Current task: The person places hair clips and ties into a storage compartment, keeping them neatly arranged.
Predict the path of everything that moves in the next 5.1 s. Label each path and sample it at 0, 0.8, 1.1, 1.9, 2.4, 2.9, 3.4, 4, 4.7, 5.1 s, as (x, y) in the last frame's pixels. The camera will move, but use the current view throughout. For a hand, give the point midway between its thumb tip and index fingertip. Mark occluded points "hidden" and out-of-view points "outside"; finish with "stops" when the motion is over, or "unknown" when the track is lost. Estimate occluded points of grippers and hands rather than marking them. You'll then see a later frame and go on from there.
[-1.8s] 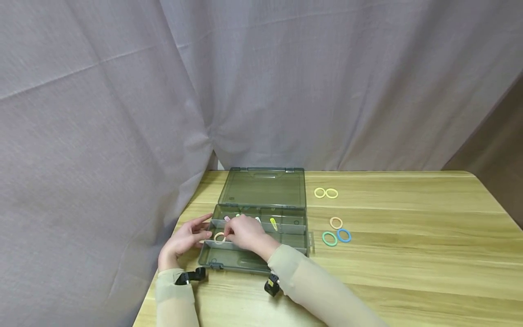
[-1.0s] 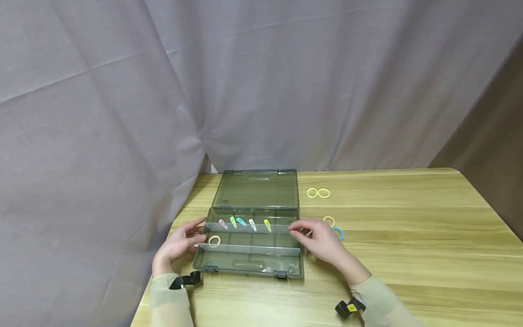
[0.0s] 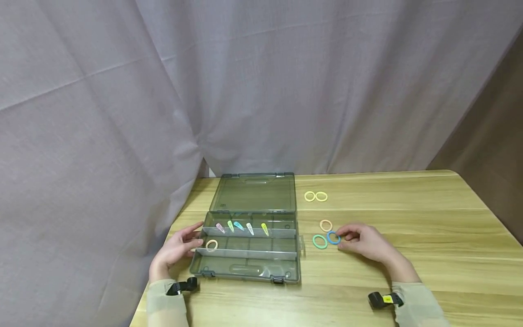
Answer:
blue hair tie: (333, 238) (334, 239) (335, 239) (336, 239) (335, 238) (337, 238) (336, 239) (330, 237) (308, 241) (289, 241)
right hand: (344, 239) (344, 243) (345, 242) (346, 242) (348, 240) (349, 242) (348, 242) (341, 241) (320, 246) (303, 244)

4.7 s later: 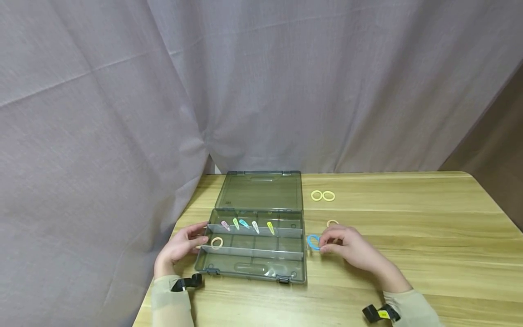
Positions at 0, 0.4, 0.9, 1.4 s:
blue hair tie: (315, 242) (296, 241) (278, 239) hidden
right hand: (327, 246) (310, 245) (291, 244) unknown

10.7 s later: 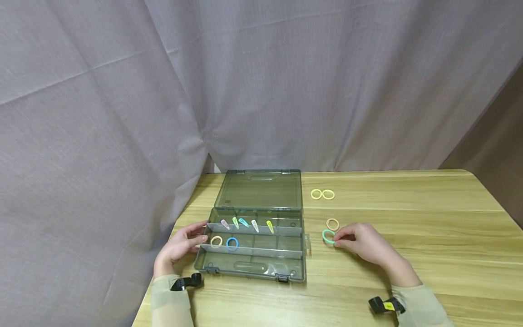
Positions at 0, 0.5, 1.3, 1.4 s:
green hair tie: (329, 237) (324, 237) (268, 240) hidden
right hand: (341, 242) (337, 242) (282, 243) unknown

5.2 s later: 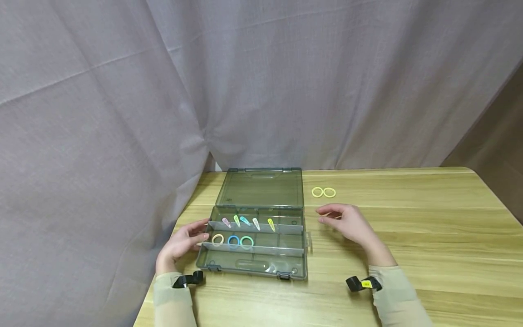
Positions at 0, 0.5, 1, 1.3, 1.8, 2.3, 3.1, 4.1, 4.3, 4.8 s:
light orange hair tie: hidden (333, 222) (333, 222) (333, 221) (333, 222) (333, 222) (334, 222) (334, 215) (331, 213) (318, 216)
right hand: (326, 214) (344, 216) (345, 221) (344, 222) (343, 224) (343, 226) (344, 226) (344, 220) (342, 219) (329, 221)

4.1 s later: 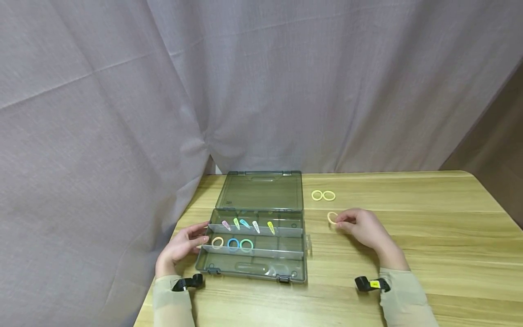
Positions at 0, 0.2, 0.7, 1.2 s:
light orange hair tie: (333, 218) (331, 216) (317, 219) hidden
right hand: (343, 223) (342, 222) (329, 224) unknown

